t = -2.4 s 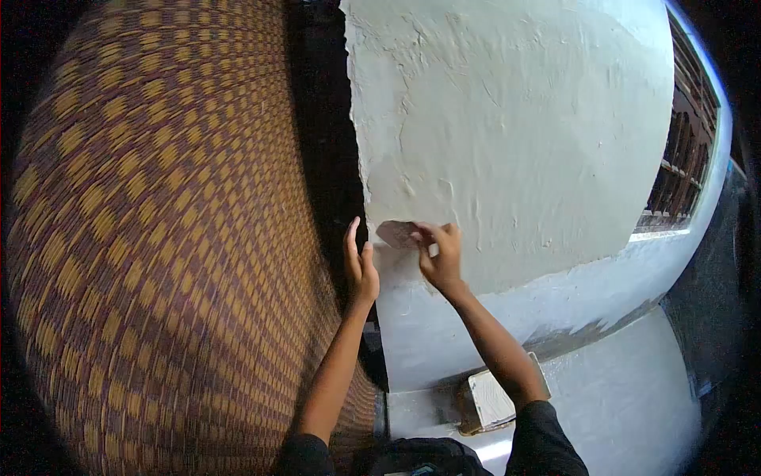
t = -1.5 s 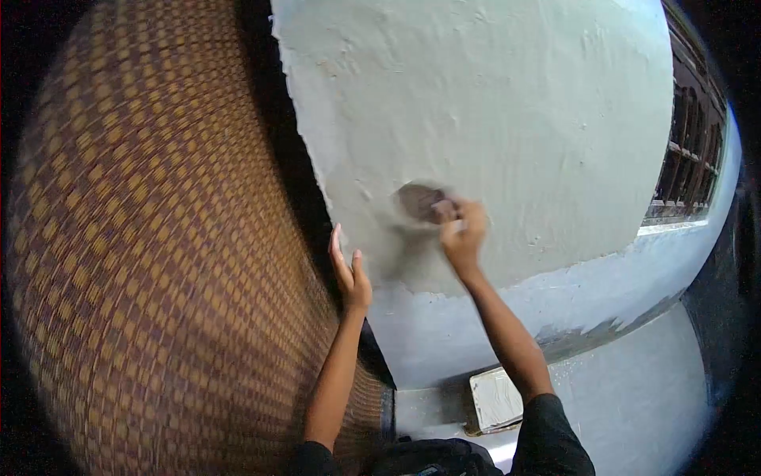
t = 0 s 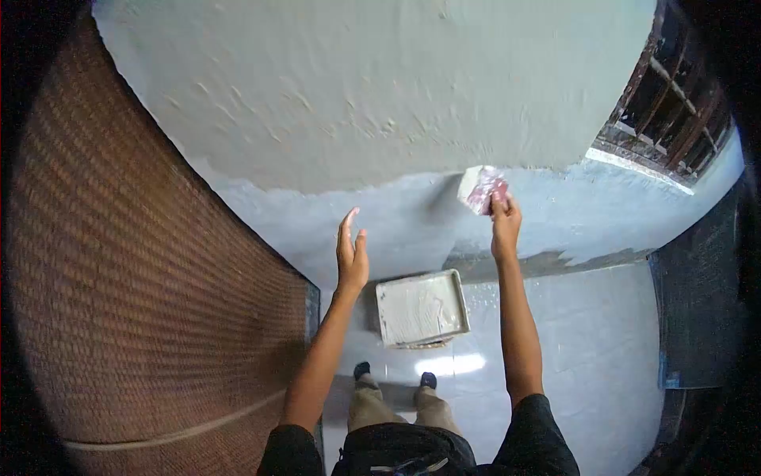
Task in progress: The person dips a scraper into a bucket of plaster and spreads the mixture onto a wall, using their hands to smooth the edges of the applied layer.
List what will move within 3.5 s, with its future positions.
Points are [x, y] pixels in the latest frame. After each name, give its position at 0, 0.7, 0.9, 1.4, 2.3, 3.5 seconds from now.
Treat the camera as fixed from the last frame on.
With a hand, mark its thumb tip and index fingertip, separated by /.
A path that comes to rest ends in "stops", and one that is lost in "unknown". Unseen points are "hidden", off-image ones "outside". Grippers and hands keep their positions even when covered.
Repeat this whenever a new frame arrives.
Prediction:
reddish plaster-smeared scraper: [483, 190] [441, 301] [422, 292] [423, 333] [420, 329] [436, 308]
left hand: [363, 232]/[355, 209] [393, 324]/[388, 315] [391, 334]/[387, 326] [379, 333]/[376, 326] [372, 339]/[370, 332] [371, 317]/[370, 306]
right hand: [495, 195]/[494, 191] [448, 305]/[446, 300] [432, 298]/[429, 293] [430, 336]/[422, 332] [426, 329]/[418, 326] [440, 303]/[436, 301]

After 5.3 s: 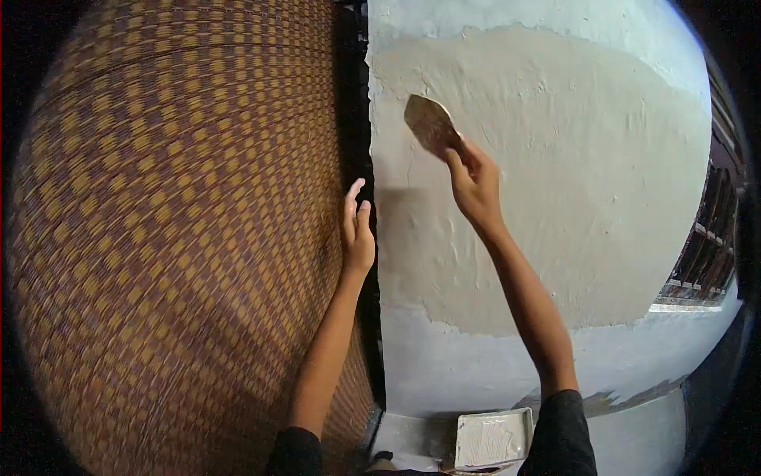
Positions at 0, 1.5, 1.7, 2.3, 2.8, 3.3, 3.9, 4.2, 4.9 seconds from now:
reddish plaster-smeared scraper: [432, 125] [408, 105] [441, 60] [441, 92] [447, 93] [460, 88] [464, 88] [456, 71] [465, 72]
right hand: [447, 149]/[445, 132] [428, 98]/[415, 81] [452, 58]/[450, 38] [462, 86]/[459, 62] [454, 95]/[452, 73] [470, 90]/[476, 73] [480, 89]/[484, 73] [484, 66]/[487, 48] [482, 65]/[487, 49]

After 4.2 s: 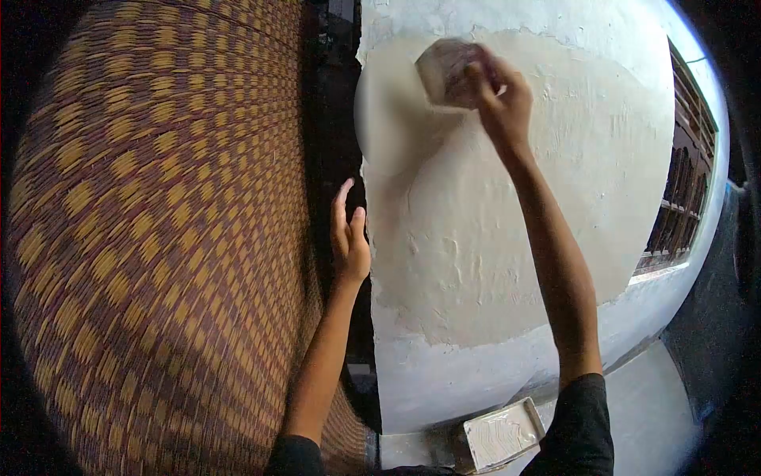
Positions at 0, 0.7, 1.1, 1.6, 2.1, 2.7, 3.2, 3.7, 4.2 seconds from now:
reddish plaster-smeared scraper: [449, 74] [457, 75] [474, 68] [479, 70] [436, 86] [433, 82] [478, 64] [448, 76] [492, 64]
left hand: [357, 208]/[349, 181] [360, 209]/[352, 181] [356, 209]/[347, 182] [364, 212]/[352, 182] [372, 211]/[356, 180] [383, 216]/[363, 179] [389, 221]/[379, 185] [396, 228]/[389, 195] [394, 226]/[390, 197]
right hand: [484, 68]/[486, 50] [480, 68]/[482, 51] [489, 70]/[491, 48] [490, 69]/[493, 51] [468, 76]/[468, 49] [466, 65]/[467, 44] [491, 60]/[493, 46] [480, 64]/[481, 49] [508, 62]/[509, 50]

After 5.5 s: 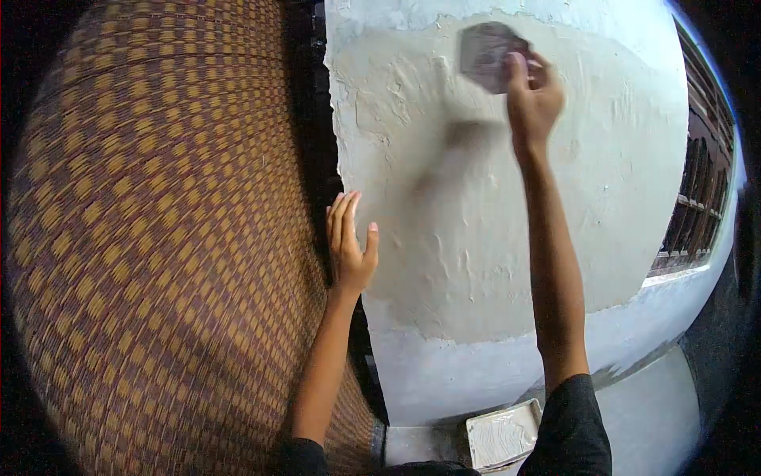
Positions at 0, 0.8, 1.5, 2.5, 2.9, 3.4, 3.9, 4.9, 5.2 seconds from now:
reddish plaster-smeared scraper: [491, 57] [517, 84] [529, 102] [604, 142] [569, 242] [542, 362] [533, 430] [520, 452] [513, 449]
left hand: [372, 225]/[358, 193] [384, 233]/[367, 201] [399, 241]/[381, 210] [418, 277]/[401, 246] [477, 311]/[467, 282] [516, 378]/[507, 361] [493, 445]/[484, 436] [477, 467]/[466, 462] [476, 466]/[464, 462]
right hand: [501, 58]/[506, 54] [529, 84]/[535, 76] [547, 110]/[553, 101] [615, 146]/[621, 144] [583, 242]/[585, 233] [552, 358]/[551, 355] [535, 425]/[534, 423] [523, 455]/[516, 454] [520, 447]/[512, 447]

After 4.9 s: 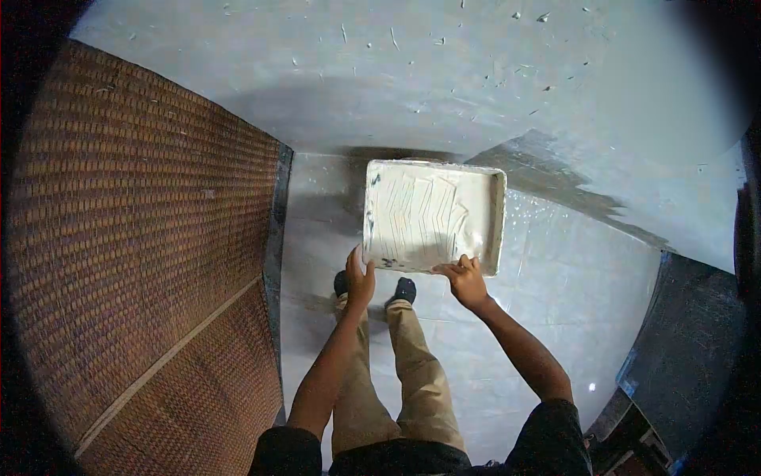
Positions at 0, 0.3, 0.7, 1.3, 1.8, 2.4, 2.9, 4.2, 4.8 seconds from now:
reddish plaster-smeared scraper: [445, 268] [438, 253] [452, 250] [496, 263] [583, 260] hidden hidden hidden hidden
left hand: [371, 262]/[358, 245] [369, 261]/[353, 245] [359, 270]/[345, 253] [345, 269]/[331, 247] [218, 194]/[209, 143] unknown
right hand: [448, 275]/[438, 267] [449, 254]/[438, 247] [453, 249]/[448, 244] [493, 251]/[490, 244] [622, 265]/[607, 215] unknown

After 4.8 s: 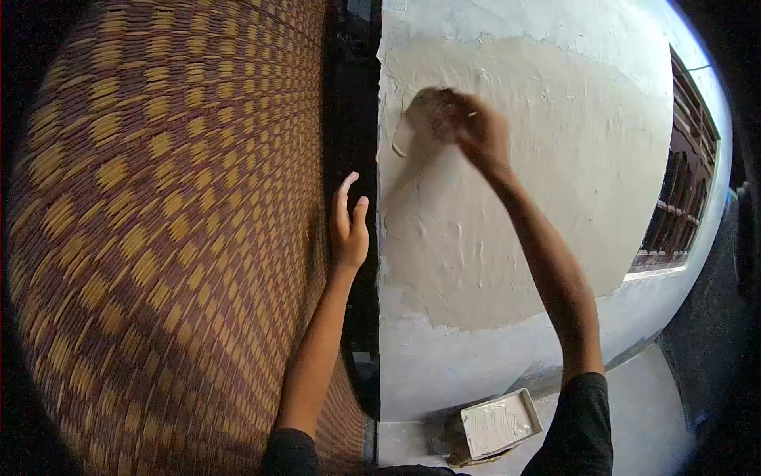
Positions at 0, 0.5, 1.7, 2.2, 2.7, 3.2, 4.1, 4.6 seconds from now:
reddish plaster-smeared scraper: [436, 115] [448, 124] [437, 148] [480, 102] [463, 109] [483, 119] [457, 140] [447, 143]
right hand: [457, 112]/[456, 97] [468, 121]/[473, 113] [464, 146]/[464, 132] [499, 104]/[503, 93] [481, 110]/[484, 100] [501, 120]/[504, 113] [467, 142]/[469, 130] [467, 143]/[470, 132]

